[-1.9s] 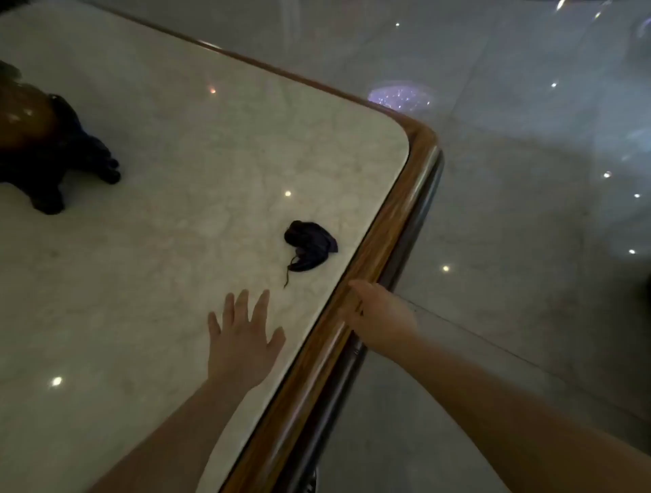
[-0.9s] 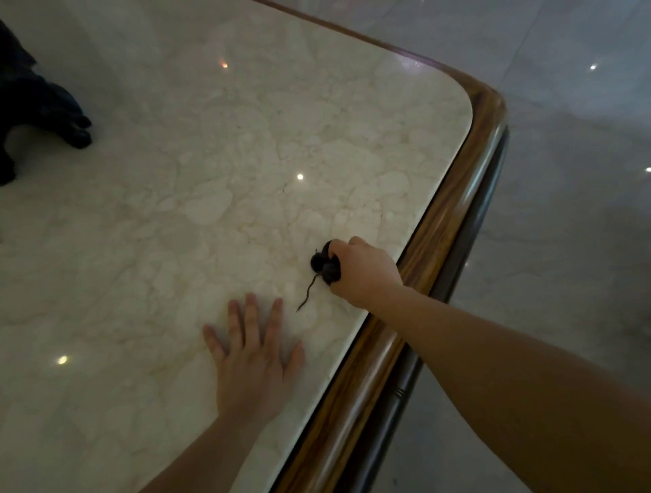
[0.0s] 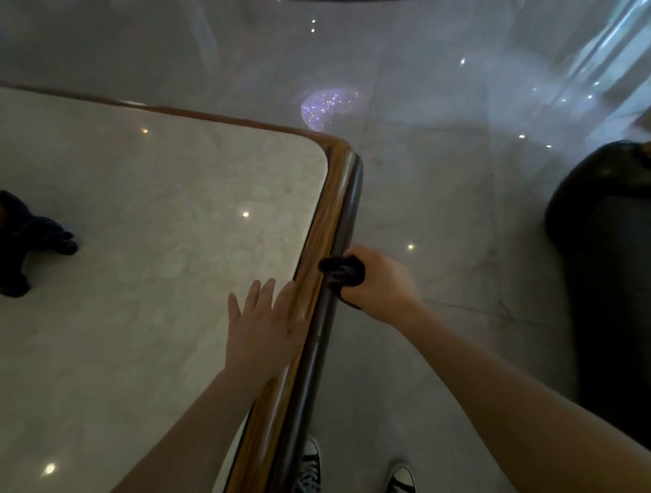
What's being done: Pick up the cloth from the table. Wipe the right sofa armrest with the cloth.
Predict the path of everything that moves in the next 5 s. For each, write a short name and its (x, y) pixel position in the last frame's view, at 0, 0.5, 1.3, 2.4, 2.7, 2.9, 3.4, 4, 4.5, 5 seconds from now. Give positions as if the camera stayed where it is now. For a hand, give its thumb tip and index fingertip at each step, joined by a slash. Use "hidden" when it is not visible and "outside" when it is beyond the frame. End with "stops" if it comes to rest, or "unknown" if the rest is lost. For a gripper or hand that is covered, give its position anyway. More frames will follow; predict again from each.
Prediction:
dark navy cloth: (344, 272) outside hidden hidden hidden hidden outside outside outside outside
left hand: (301, 318)/(288, 286) (483, 400)/(457, 332) outside outside outside outside outside outside outside outside
right hand: (336, 284)/(342, 264) (576, 386)/(592, 352) outside unknown

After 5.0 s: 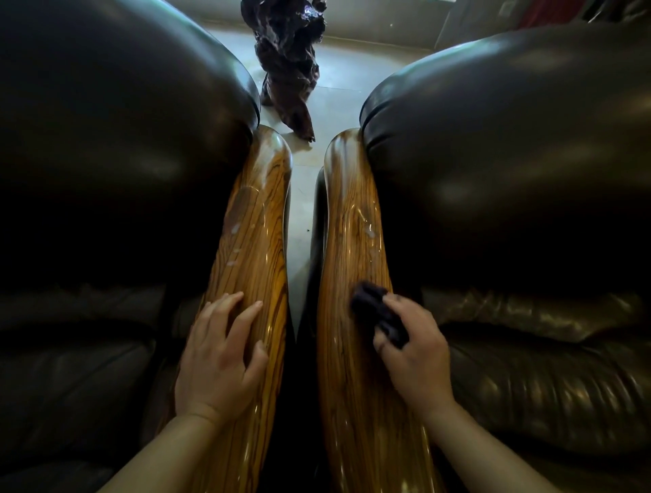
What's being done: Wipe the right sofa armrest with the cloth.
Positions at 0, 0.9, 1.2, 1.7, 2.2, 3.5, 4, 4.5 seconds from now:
dark navy cloth: (378, 311) (356, 290) (375, 250) (378, 235) (350, 261) (353, 240) (333, 212) (342, 206)
right hand: (376, 334)/(386, 294) (340, 315)/(358, 274) (364, 258)/(394, 241) (371, 241)/(380, 228) (344, 278)/(361, 242) (341, 269)/(357, 234) (329, 227)/(337, 199) (339, 220)/(349, 194)

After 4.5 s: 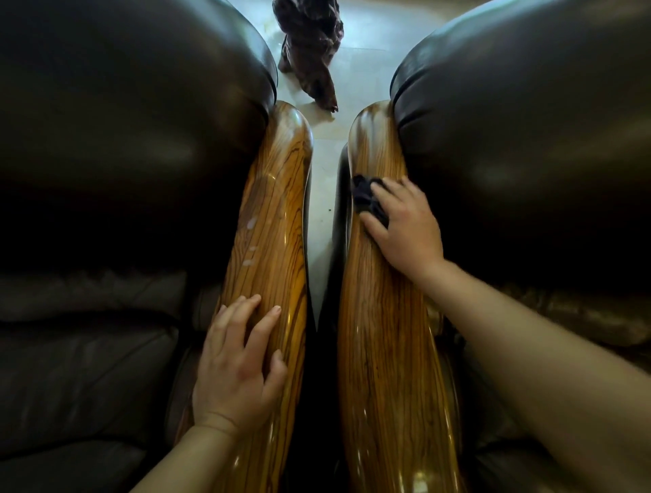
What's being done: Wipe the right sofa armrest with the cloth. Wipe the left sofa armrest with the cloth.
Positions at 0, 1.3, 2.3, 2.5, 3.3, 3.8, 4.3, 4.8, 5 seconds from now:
dark navy cloth: (368, 197) (358, 310) (360, 331) (357, 269) (360, 261) (275, 224) (249, 283) (269, 234) (248, 254)
left hand: (276, 352)/(273, 308) (277, 352)/(272, 310) (278, 353)/(273, 311) (278, 353)/(273, 311) (278, 353)/(274, 311) (255, 342)/(248, 323) (252, 346)/(250, 321) (252, 365)/(247, 322) (245, 365)/(241, 323)
right hand: (364, 213)/(376, 182) (358, 336)/(357, 295) (366, 365)/(354, 327) (365, 291)/(356, 257) (360, 281)/(361, 250) (280, 232)/(277, 218) (257, 295)/(263, 287) (266, 239)/(276, 232) (255, 269)/(250, 252)

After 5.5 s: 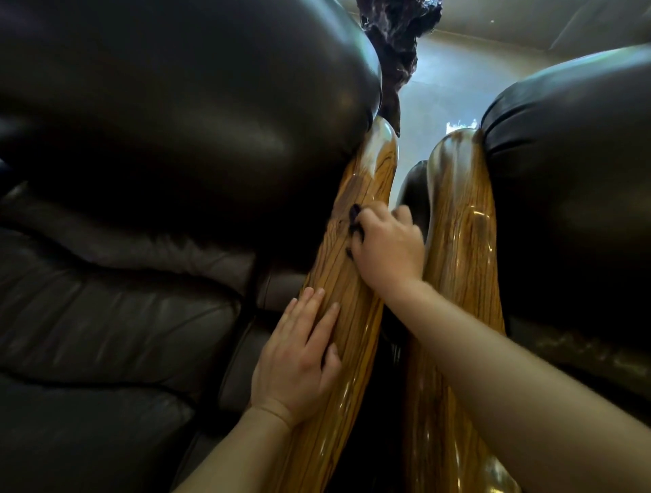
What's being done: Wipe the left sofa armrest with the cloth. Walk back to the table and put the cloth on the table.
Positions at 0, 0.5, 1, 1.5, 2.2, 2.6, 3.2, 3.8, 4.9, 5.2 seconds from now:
dark navy cloth: (356, 224) (337, 214) (365, 186) (358, 197) (353, 224) (335, 295) (306, 373) (298, 363) hidden hidden
left hand: (331, 345)/(333, 304) (330, 344)/(334, 305) (331, 342)/(334, 303) (334, 344)/(333, 303) (331, 347)/(322, 316) (330, 370)/(325, 323) (297, 476)/(292, 417) (288, 485)/(291, 418) unknown
right hand: (358, 230)/(362, 223) (330, 236)/(331, 217) (354, 197)/(367, 174) (343, 216)/(356, 189) (340, 241)/(348, 214) (331, 321)/(335, 286) (306, 405)/(298, 376) (296, 407)/(290, 366) unknown

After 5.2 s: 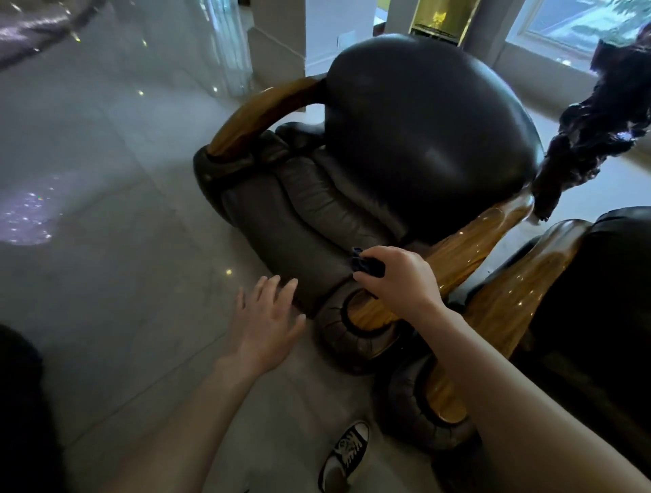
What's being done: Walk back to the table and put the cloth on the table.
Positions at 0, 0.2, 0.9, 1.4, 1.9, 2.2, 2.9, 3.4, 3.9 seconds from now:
dark navy cloth: (367, 265) (294, 295) (32, 384) outside outside outside outside outside outside
left hand: (302, 315)/(291, 280) (214, 353)/(200, 313) outside outside outside outside outside outside outside
right hand: (357, 272)/(358, 256) (282, 308)/(286, 287) (22, 402)/(22, 381) outside outside outside outside outside outside

